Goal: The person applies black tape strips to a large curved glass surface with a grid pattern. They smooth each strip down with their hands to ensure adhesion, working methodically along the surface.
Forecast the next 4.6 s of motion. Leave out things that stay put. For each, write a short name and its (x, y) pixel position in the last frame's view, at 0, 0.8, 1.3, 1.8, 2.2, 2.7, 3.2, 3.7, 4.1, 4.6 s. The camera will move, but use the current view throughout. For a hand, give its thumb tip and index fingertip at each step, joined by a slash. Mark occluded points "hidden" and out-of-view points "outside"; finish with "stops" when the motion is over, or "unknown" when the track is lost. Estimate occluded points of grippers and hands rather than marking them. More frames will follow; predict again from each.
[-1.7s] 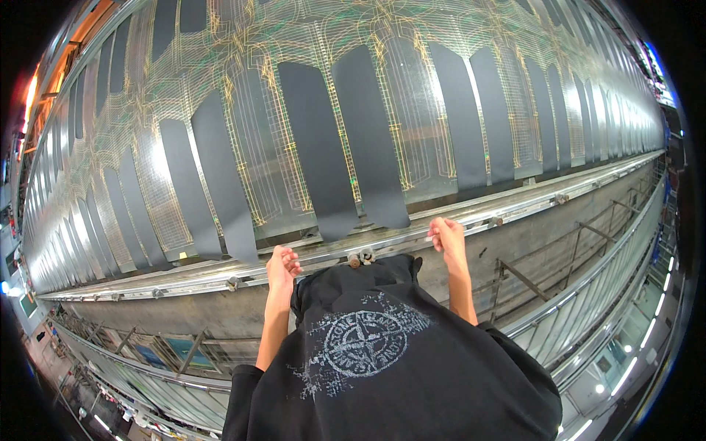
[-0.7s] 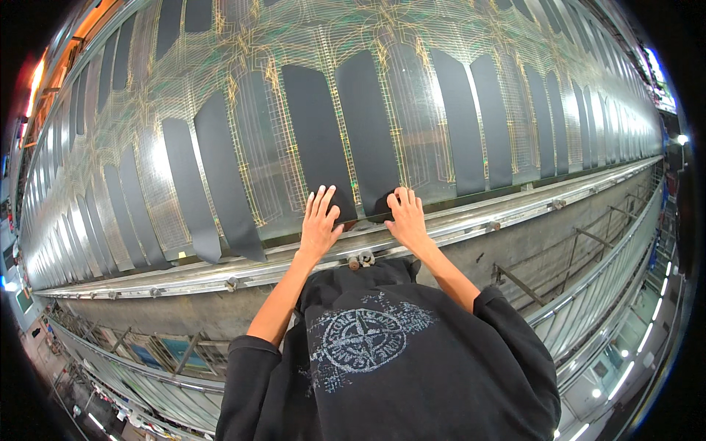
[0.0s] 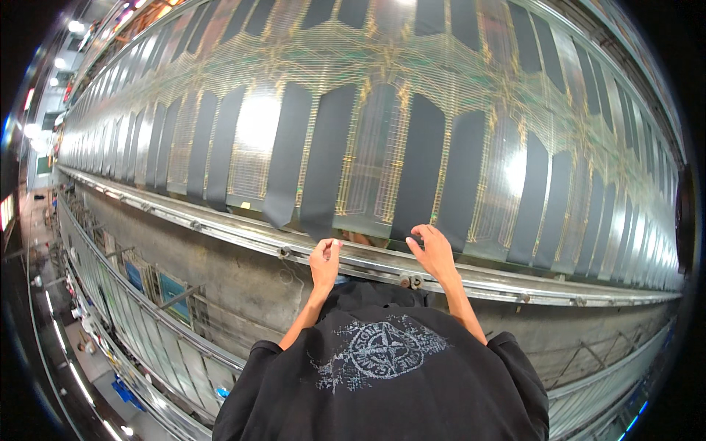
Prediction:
black strip: (288, 154) (288, 154) (288, 154) (293, 149) (292, 152) (296, 148) (298, 150) (302, 150) (302, 148) (297, 159)
left hand: (337, 241)/(339, 242) (277, 230)/(275, 219) (301, 229)/(297, 201) (292, 235)/(291, 205) (294, 240)/(293, 213) (293, 245)/(293, 214) unknown
right hand: (410, 241)/(415, 234) (317, 237)/(327, 236) (323, 100)/(331, 99) (315, 94)/(320, 94) (300, 106)/(307, 104) (309, 97)/(317, 92) (313, 100)/(320, 95) (314, 101)/(321, 96) (313, 102)/(324, 89) (320, 92)/(324, 87)

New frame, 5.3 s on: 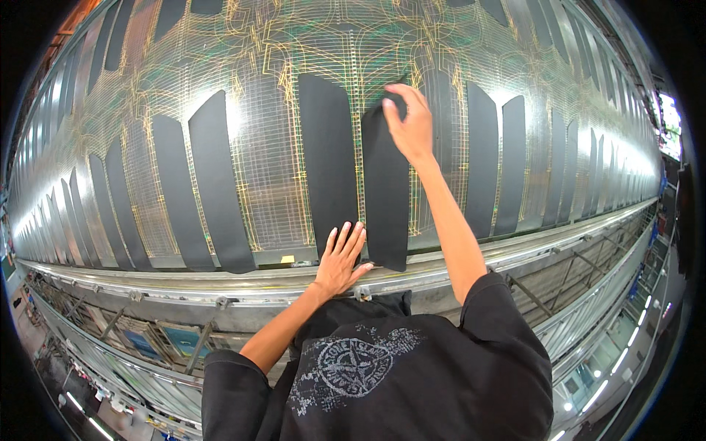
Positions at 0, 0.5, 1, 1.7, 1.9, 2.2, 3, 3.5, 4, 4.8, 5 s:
left hand: (371, 265)/(363, 231) (378, 249)/(379, 217) stops
right hand: (386, 104)/(388, 89) (383, 98)/(373, 81) (377, 93)/(378, 90) (375, 90)/(376, 84) (371, 92)/(371, 86) (371, 92)/(370, 86) (372, 93)/(369, 83) (341, 120)/(365, 82) (354, 171)/(369, 138) (413, 252)/(412, 246) (410, 245)/(412, 241)

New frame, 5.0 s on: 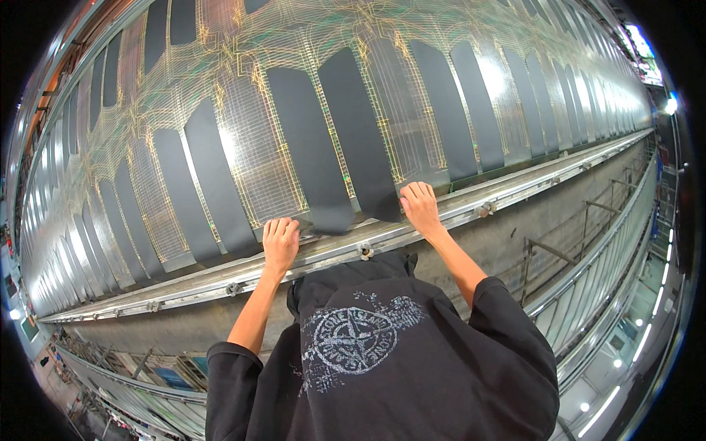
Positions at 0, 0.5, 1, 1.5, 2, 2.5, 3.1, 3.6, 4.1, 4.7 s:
left hand: (297, 233)/(295, 225) (305, 242)/(303, 234) (337, 238)/(330, 223) (338, 212)/(341, 201) (343, 227)/(329, 227) (330, 221)/(324, 217) (337, 229)/(331, 214) (274, 283)/(271, 280) (232, 322)/(231, 317) (237, 278)/(224, 259)
right hand: (402, 200)/(403, 195) (411, 223)/(413, 220) (392, 211)/(394, 207) (381, 219)/(380, 216) (372, 216)/(373, 214) (363, 217)/(365, 201) (369, 222)/(366, 204) (285, 253)/(283, 237) (257, 280)/(258, 264) (229, 213)/(240, 207)

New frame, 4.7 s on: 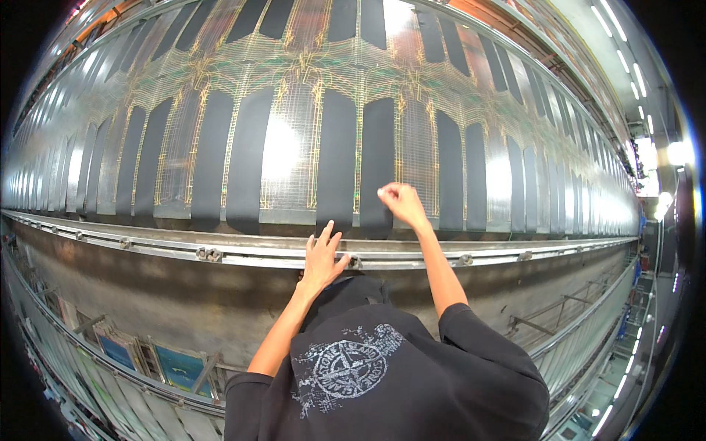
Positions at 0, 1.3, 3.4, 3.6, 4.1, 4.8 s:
left hand: (347, 257)/(338, 234) (353, 270)/(342, 241) unknown
right hand: (378, 193)/(382, 194) (354, 118)/(356, 113) (342, 107)/(346, 106) (343, 105)/(346, 103) (322, 124)/(328, 102) (327, 254)/(321, 225)

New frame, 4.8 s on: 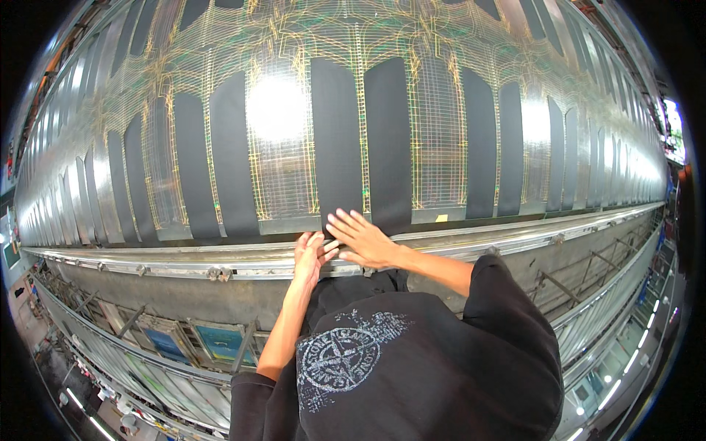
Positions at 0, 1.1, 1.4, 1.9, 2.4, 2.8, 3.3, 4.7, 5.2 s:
left hand: (319, 234)/(313, 229) (338, 149)/(363, 128) (340, 148)/(365, 124) (341, 147)/(366, 120) (339, 148)/(368, 127) (342, 153)/(366, 131) (327, 227)/(318, 211) (328, 223)/(314, 239) (322, 215)/(307, 214)
right hand: (339, 256)/(330, 223) (406, 209)/(405, 218) (406, 218)/(404, 223) (393, 227)/(400, 232) (392, 226)/(399, 232) (395, 227)/(413, 231) (387, 199)/(389, 195) (353, 222)/(360, 234) (353, 222)/(360, 236)

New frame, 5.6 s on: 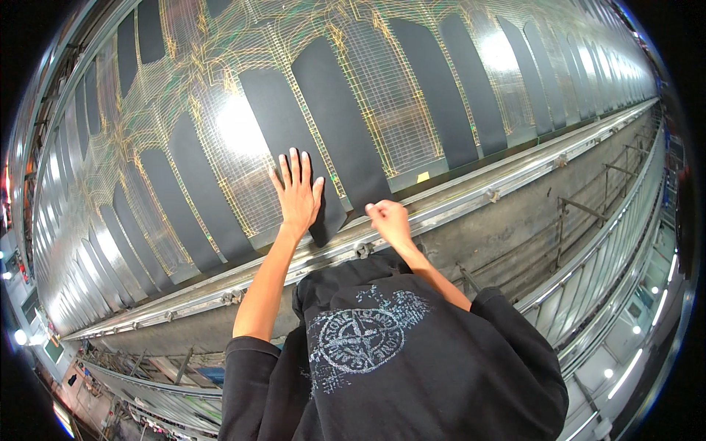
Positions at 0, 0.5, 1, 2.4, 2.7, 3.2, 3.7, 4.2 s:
left hand: (322, 180)/(305, 155) (283, 240)/(287, 240) (281, 234)/(284, 234) (280, 233)/(286, 236) (287, 243)/(293, 246) (286, 243)/(292, 247) (290, 239)/(297, 239) (290, 235)/(300, 232)
right hand: (366, 206)/(374, 214) (391, 190)/(389, 195) (392, 189)/(393, 196) (382, 189)/(387, 194) (377, 185)/(382, 188) (377, 193)/(387, 191) (323, 220)/(321, 199) (330, 217)/(330, 209)

